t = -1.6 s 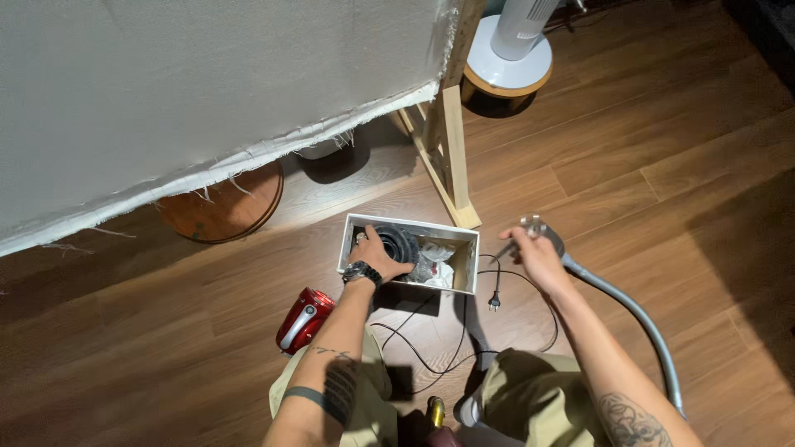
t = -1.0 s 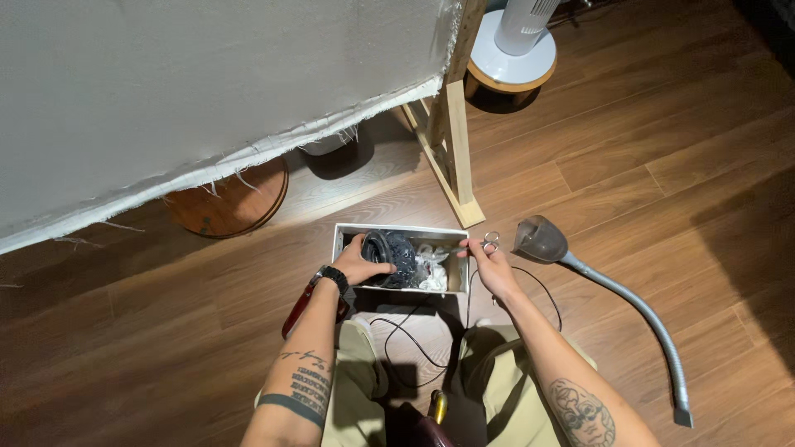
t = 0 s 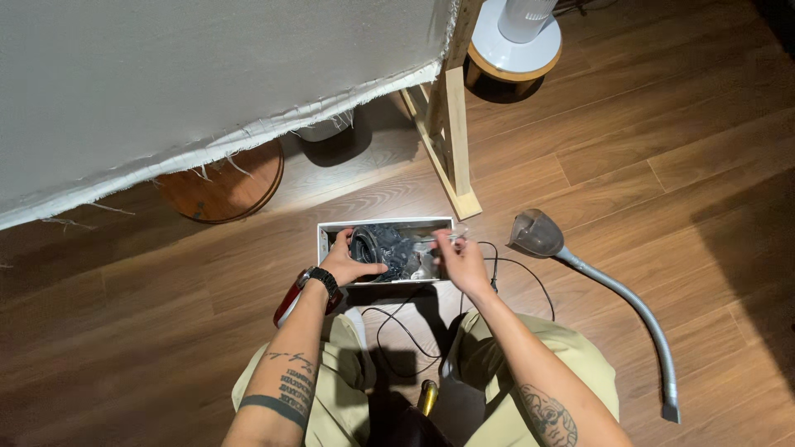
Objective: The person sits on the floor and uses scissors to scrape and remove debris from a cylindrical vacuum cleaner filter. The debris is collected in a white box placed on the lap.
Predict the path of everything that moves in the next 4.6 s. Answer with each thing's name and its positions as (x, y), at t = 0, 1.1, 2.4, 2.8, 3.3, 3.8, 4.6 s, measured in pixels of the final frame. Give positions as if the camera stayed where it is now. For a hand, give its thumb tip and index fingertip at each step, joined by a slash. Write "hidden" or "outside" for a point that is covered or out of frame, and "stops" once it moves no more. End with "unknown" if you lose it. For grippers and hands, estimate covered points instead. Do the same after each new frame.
left hand: (385, 270)/(349, 233) (401, 284)/(365, 227) (396, 272)/(361, 234) (393, 268)/(358, 236) (399, 267)/(362, 236) (380, 257)/(342, 235) (318, 241)/(304, 226)

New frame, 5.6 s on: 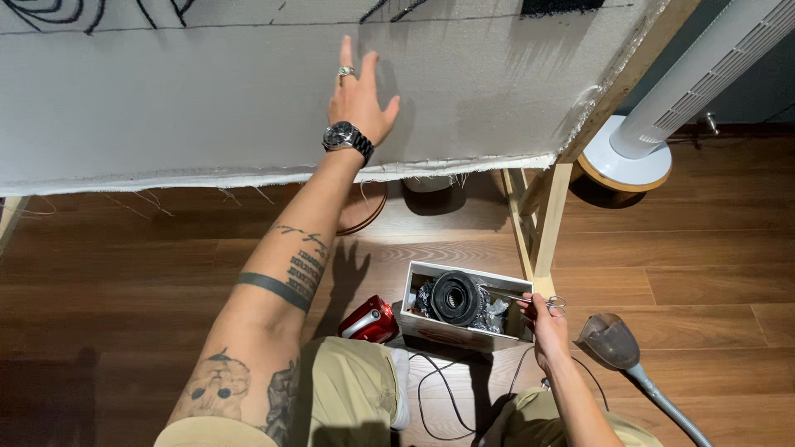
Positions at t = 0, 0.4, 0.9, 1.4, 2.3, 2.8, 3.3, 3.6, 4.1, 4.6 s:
left hand: (394, 99)/(377, 62) (332, 107)/(294, 64) (259, 156)/(209, 148) (152, 203)/(197, 210) (391, 242)/(384, 240) (447, 308)/(432, 290) (486, 319)/(444, 271) (489, 317)/(440, 273) (472, 301)/(439, 278) (474, 301)/(441, 277)
right hand: (536, 295)/(524, 295) (534, 293)/(523, 294) (535, 294)/(523, 294) (535, 293)/(524, 294) (533, 293)/(522, 294) (532, 297)/(523, 297) (535, 296)/(524, 295) (536, 298)/(524, 296) (537, 293)/(523, 292) (518, 299)/(508, 300)

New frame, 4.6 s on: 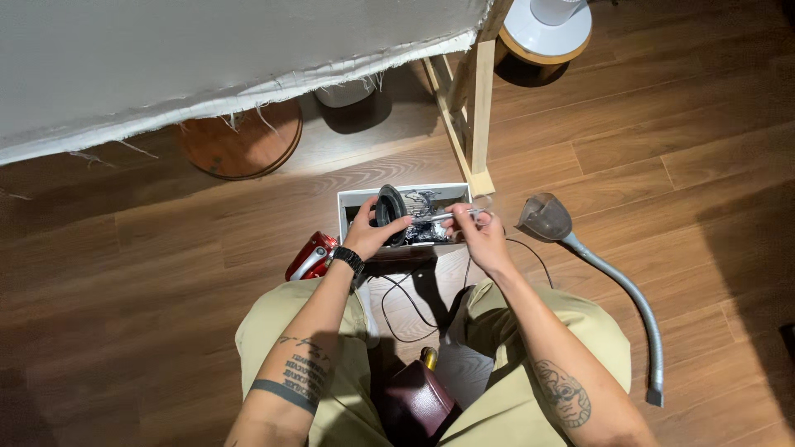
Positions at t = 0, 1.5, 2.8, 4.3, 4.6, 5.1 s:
metal scissors: (457, 215) (478, 206) (465, 207) stops
left hand: (410, 220)/(373, 201) (412, 225)/(374, 183) (401, 245)/(382, 187) (402, 232)/(377, 182) (402, 231)/(374, 185) (401, 231)/(372, 188)
right hand: (453, 207)/(443, 211) (479, 199)/(469, 201) (462, 203)/(452, 204) stops

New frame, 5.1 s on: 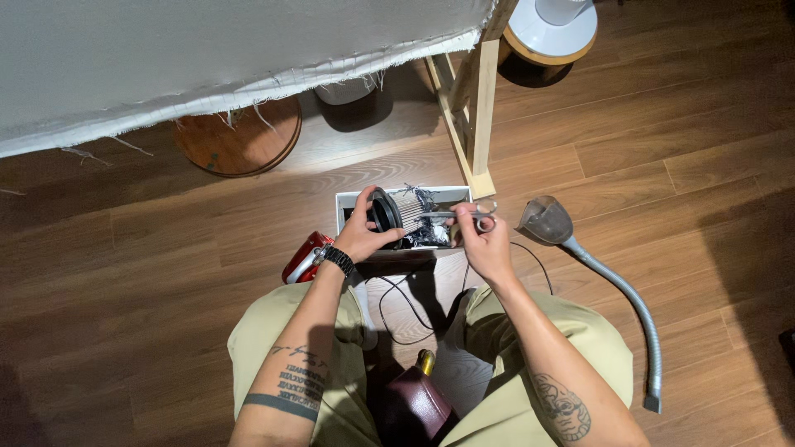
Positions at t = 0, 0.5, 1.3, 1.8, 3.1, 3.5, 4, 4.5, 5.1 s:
left hand: (401, 234)/(372, 189) (402, 227)/(374, 191) (408, 239)/(373, 182) (407, 244)/(379, 182) (392, 258)/(387, 194) (391, 259)/(390, 196) (391, 258)/(390, 195) (392, 258)/(393, 195) (395, 256)/(386, 193)
right hand: (458, 210)/(449, 210) (450, 214)/(441, 213) (457, 212)/(452, 212) (446, 218)/(441, 211) (442, 223)/(433, 217) (441, 224)/(434, 218) (447, 221)/(441, 216) (451, 220)/(444, 218) (444, 226)/(436, 221)

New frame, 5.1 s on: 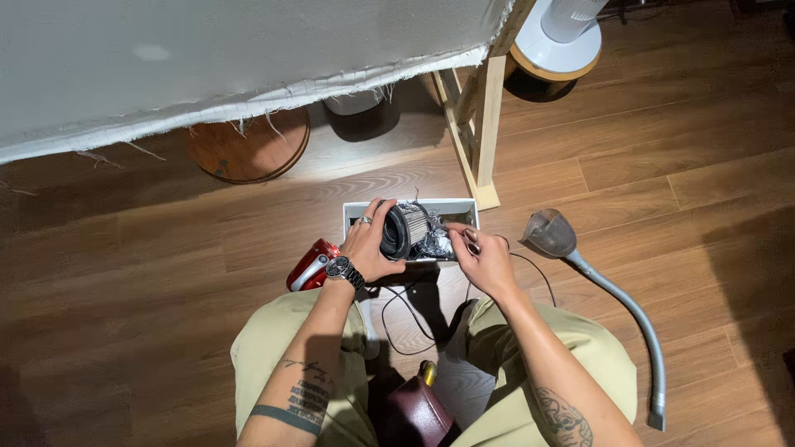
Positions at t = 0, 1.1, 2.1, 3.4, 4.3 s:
metal scissors: (458, 233) (473, 218) (456, 257) (446, 258) (458, 272)
left hand: (403, 264)/(396, 201) (398, 264)/(380, 203) (389, 269)/(370, 210) (388, 265)/(373, 205) (401, 261)/(380, 194)
right hand: (452, 235)/(445, 230) (469, 220)/(468, 217) (460, 264)/(454, 251) (445, 259)/(441, 247) (464, 276)/(457, 267)

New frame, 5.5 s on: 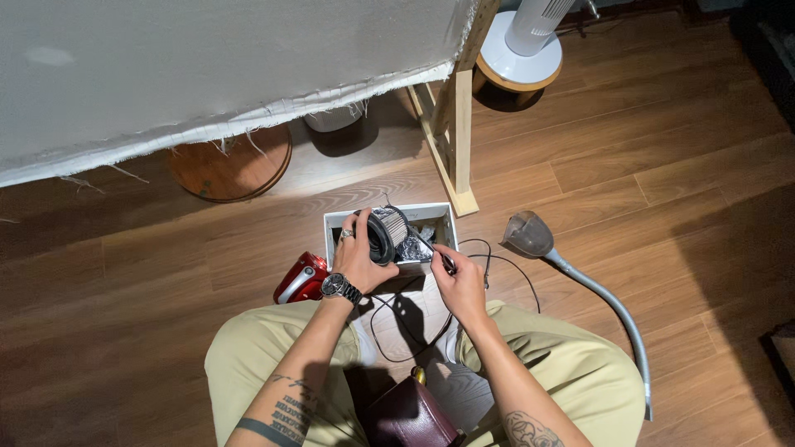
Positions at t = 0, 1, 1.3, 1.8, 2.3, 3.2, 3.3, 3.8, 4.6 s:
metal scissors: (436, 253) (432, 246) (433, 246) (440, 241) (434, 243) (428, 245) (430, 241) (425, 249) (424, 241)
right hand: (437, 257)/(433, 249) (432, 247)/(427, 242) (430, 245)/(426, 238) (438, 235)/(430, 237) (429, 239)/(421, 236) (424, 244)/(418, 240) (428, 240)/(420, 235) (419, 247)/(412, 243) (420, 240)/(415, 239)

